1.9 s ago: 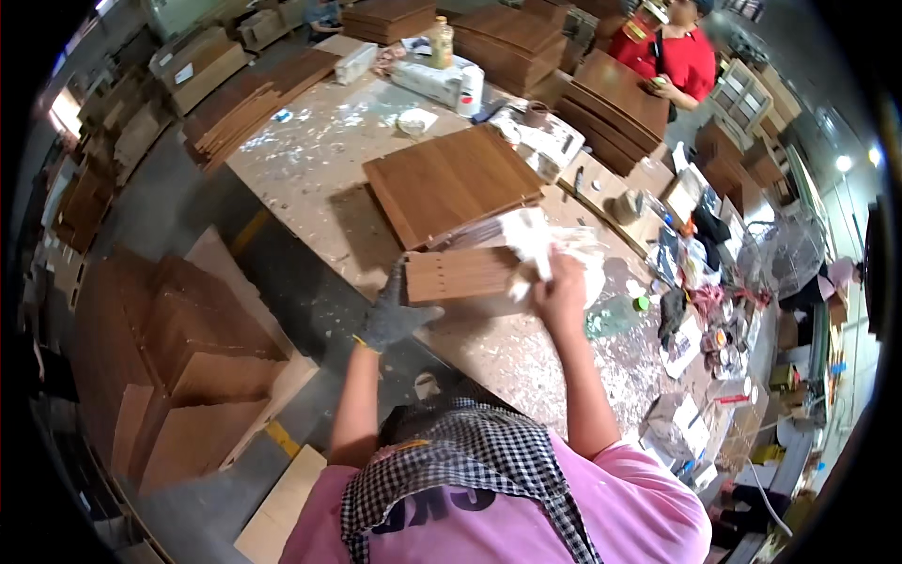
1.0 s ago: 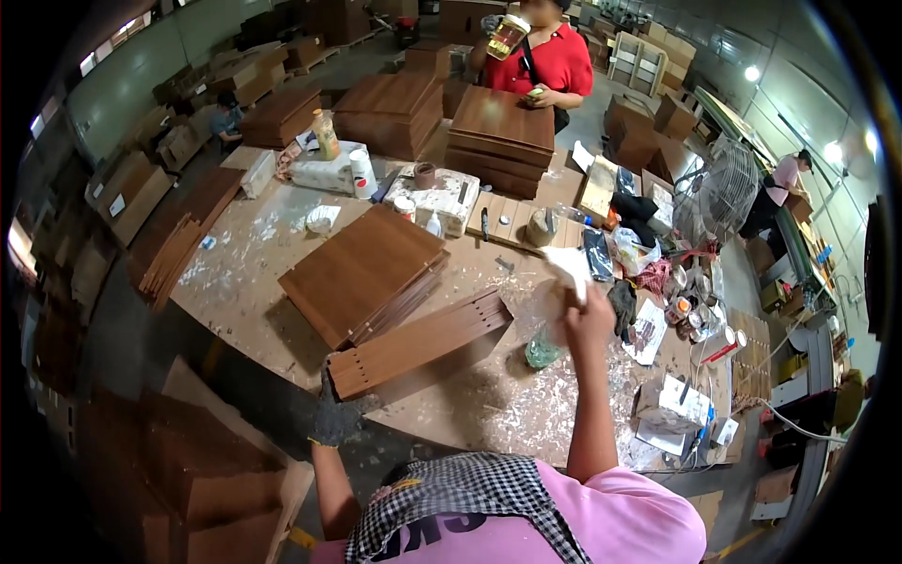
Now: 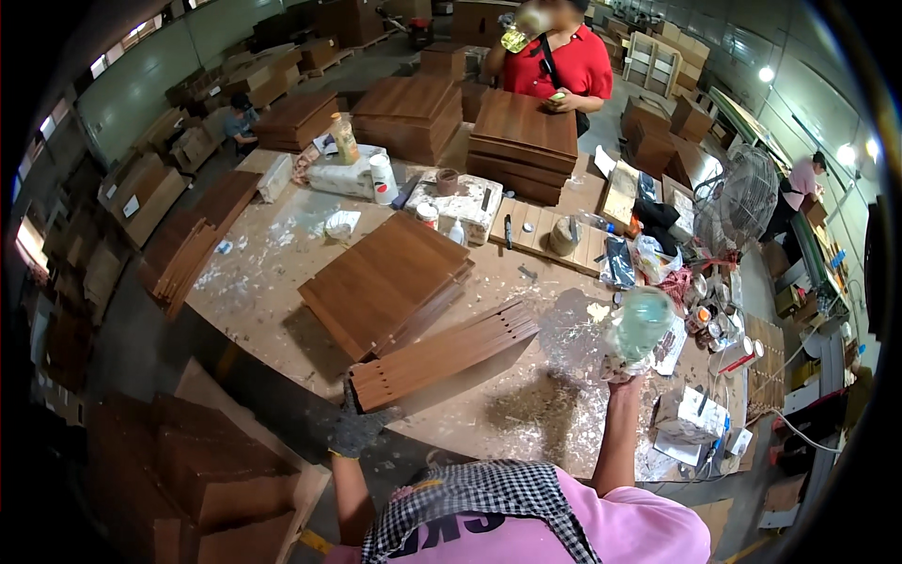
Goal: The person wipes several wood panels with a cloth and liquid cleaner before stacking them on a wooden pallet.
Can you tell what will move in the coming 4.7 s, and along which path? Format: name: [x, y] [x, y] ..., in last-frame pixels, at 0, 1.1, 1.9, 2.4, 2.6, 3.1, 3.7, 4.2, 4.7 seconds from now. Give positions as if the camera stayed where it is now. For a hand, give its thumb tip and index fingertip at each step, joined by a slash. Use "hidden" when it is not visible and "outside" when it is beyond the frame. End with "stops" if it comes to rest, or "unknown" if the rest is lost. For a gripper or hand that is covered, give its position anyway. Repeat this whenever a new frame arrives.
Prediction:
white cloth: [624, 367] [474, 336] [405, 359] [501, 340] [359, 377] [496, 313] [517, 311] [511, 310] [511, 300]
green plastic bottle: [641, 323] [583, 328] stops
stack of brown wood panels: [444, 360] [423, 367] [467, 341] [432, 368] [442, 348] [428, 358] stops
left hand: [401, 416]/[359, 369] [400, 409]/[364, 368] [396, 403]/[360, 362] [402, 405]/[372, 364] [368, 392]/[361, 373] [402, 403]/[364, 360] stops
right hand: [637, 337]/[630, 328] [431, 365]/[445, 328] [403, 383]/[400, 350] [469, 364]/[469, 344] [360, 415]/[344, 390] [473, 327]/[481, 307] [499, 312]/[501, 298] [493, 302]/[507, 298] [511, 286]/[522, 294]

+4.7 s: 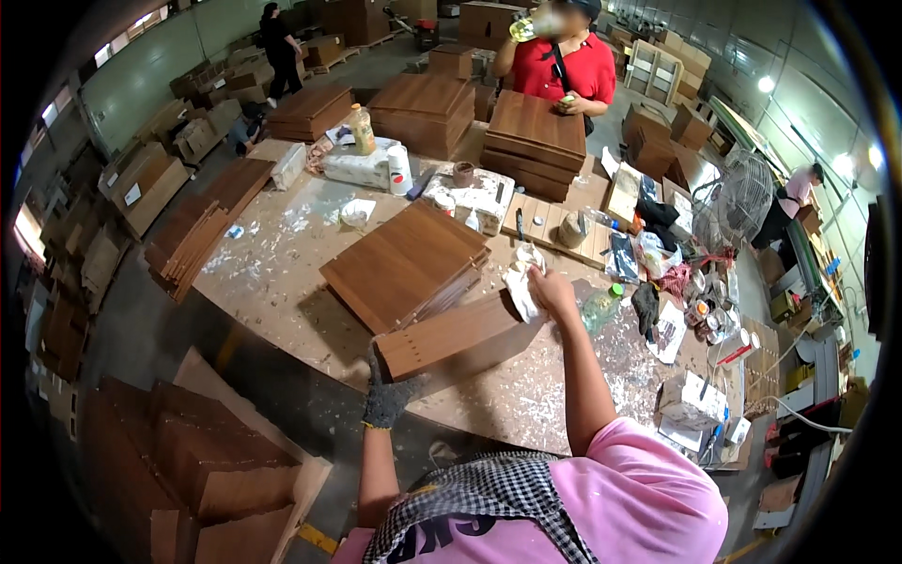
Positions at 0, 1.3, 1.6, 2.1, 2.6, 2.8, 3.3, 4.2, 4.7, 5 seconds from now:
white cloth: [524, 285] [626, 284] [652, 331] [599, 281] [458, 317] [381, 347] [380, 344] [381, 355] [383, 357] [427, 385]
green plastic bottle: [599, 310] [589, 308] [659, 284] [574, 313] [583, 315] stops
stack of brown wood panels: [454, 340] [458, 336] [462, 335] [463, 336] [436, 346] [467, 325] [461, 323] [467, 331] [465, 333] [473, 325]
left hand: [427, 380]/[380, 340] [425, 380]/[378, 337] [425, 381]/[380, 339] [426, 383]/[378, 341] [417, 382]/[383, 347] [403, 378]/[380, 349] [402, 368]/[375, 341] [407, 372]/[376, 343] [411, 376]/[378, 346] [426, 379]/[390, 344]
right hand: [526, 271]/[534, 280] [633, 291]/[639, 278] [663, 305]/[657, 293] [601, 296]/[612, 285] [476, 325]/[474, 287] [395, 388]/[369, 357] [368, 351]/[356, 339] [380, 365]/[371, 344] [380, 372]/[372, 352] [461, 375]/[441, 355]

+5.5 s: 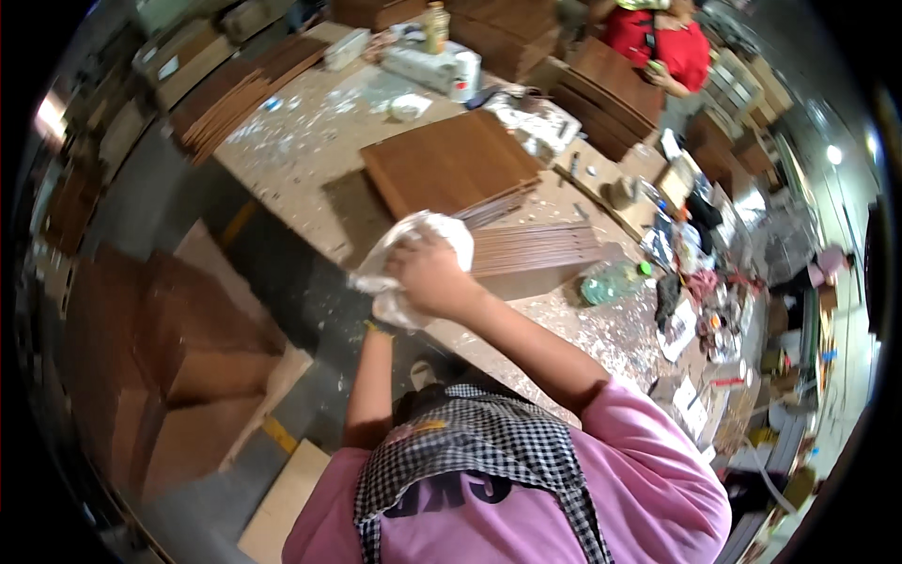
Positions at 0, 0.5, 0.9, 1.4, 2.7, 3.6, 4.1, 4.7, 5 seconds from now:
white cloth: [414, 265] [583, 240] [598, 247] [604, 238] [586, 358] stops
stack of brown wood panels: [500, 258] [504, 266] [500, 270] [502, 265] [511, 265] [508, 319] [495, 325] [368, 320] [306, 265]
left hand: [423, 278]/[413, 254] [450, 302]/[429, 253] [444, 308]/[427, 270] [441, 306]/[433, 276] [441, 282]/[428, 251] [434, 294]/[440, 305] [396, 331]/[399, 317] [289, 359]/[285, 338] [245, 290]/[244, 278]
right hand: [406, 284]/[398, 260] [586, 231]/[584, 231] [597, 240]/[592, 227] [586, 239]/[584, 231] [606, 286]/[603, 291] [575, 284]/[564, 291] [599, 334]/[601, 290] [449, 303]/[471, 247] [356, 245]/[381, 203]

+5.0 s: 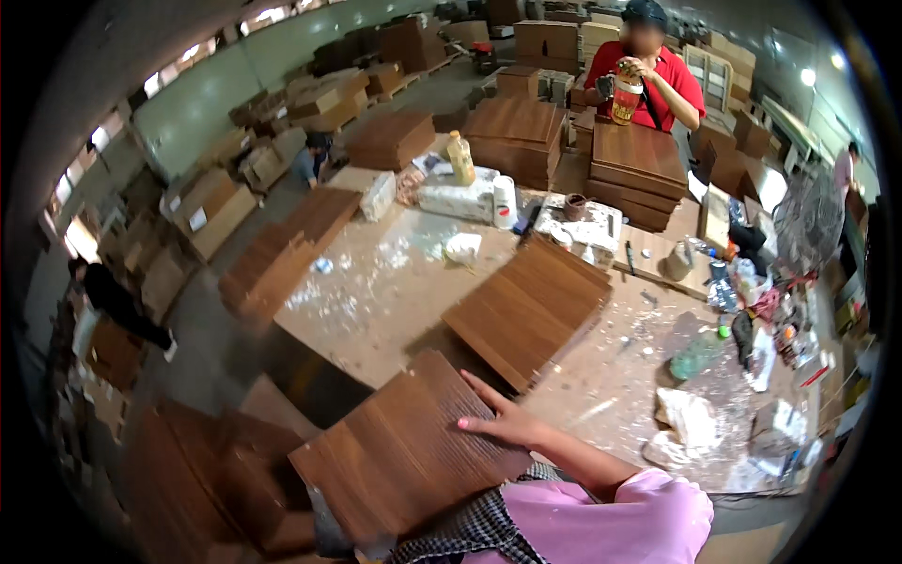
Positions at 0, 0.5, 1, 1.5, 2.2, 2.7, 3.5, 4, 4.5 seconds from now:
stack of brown wood panels: [406, 448] [296, 391] [187, 397] [186, 408] [204, 440] [227, 451] [217, 446] stops
left hand: [346, 481]/[339, 467] [276, 399]/[277, 394] [221, 444]/[229, 446] [228, 447]/[240, 453] [229, 456]/[233, 462] [287, 423]/[289, 425] [257, 433]/[264, 435] [271, 432]/[276, 434] [339, 520]/[345, 527]
right hand: [461, 428]/[466, 376] [314, 355]/[328, 340] [223, 327]/[247, 336] [189, 360]/[212, 357] [207, 428]/[225, 426] [211, 422]/[222, 420] [216, 412]/[235, 413] [215, 415]/[229, 415] [263, 456]/[266, 450]

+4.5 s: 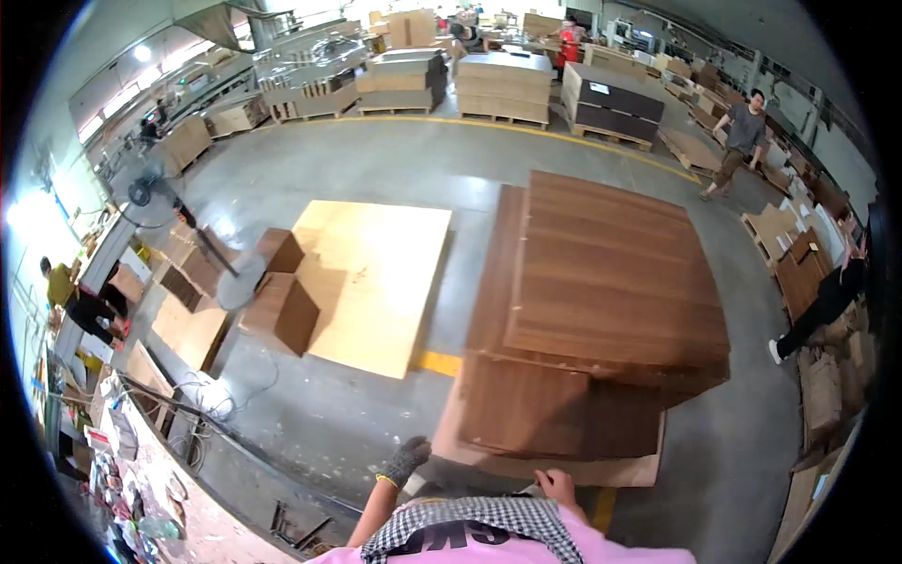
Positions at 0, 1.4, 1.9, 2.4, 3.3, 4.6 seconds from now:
white cloth: [172, 489] [172, 489] [174, 492] [170, 538] [143, 530] [151, 554]
green plastic bottle: [163, 529] [163, 529] [163, 529] [163, 529] [162, 527] [167, 554]
left hand: [423, 446]/[423, 437] [235, 496]/[235, 505] outside outside outside outside
right hand: [537, 472]/[540, 479] [254, 400]/[252, 402] [185, 490]/[173, 491] [170, 533]/[164, 534] [146, 520]/[140, 528] [153, 549]/[145, 548]

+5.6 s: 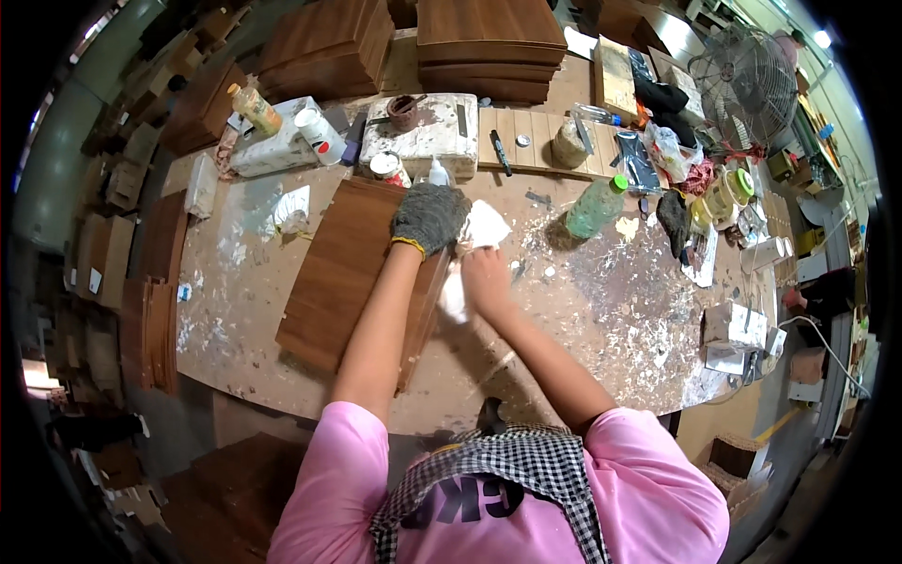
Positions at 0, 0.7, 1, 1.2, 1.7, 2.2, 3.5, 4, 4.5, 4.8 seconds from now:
white cloth: [472, 254] [468, 242] [475, 238] [456, 262] [479, 249] [498, 216] [443, 228] [471, 280] [489, 270] [523, 322]
stack of brown wood panels: [355, 278] [355, 278] [355, 278] [355, 278] [355, 278] [355, 278] [361, 295] [372, 323] [385, 334] [405, 357]
left hand: [461, 205]/[451, 207] [467, 203]/[454, 202] [467, 203]/[457, 203] [456, 204]/[447, 207] [463, 202]/[457, 201] [475, 204]/[470, 201] [323, 352]/[325, 340] [322, 367]/[332, 355] [349, 389]/[357, 378] [356, 406]/[360, 394]
right hand: [472, 267]/[471, 264] [482, 238]/[483, 222] [483, 234]/[485, 219] [471, 244]/[476, 227] [497, 244]/[505, 224] [507, 204]/[512, 197] [427, 204]/[445, 203] [451, 255]/[479, 255] [460, 256]/[468, 254] [484, 306]/[502, 295]

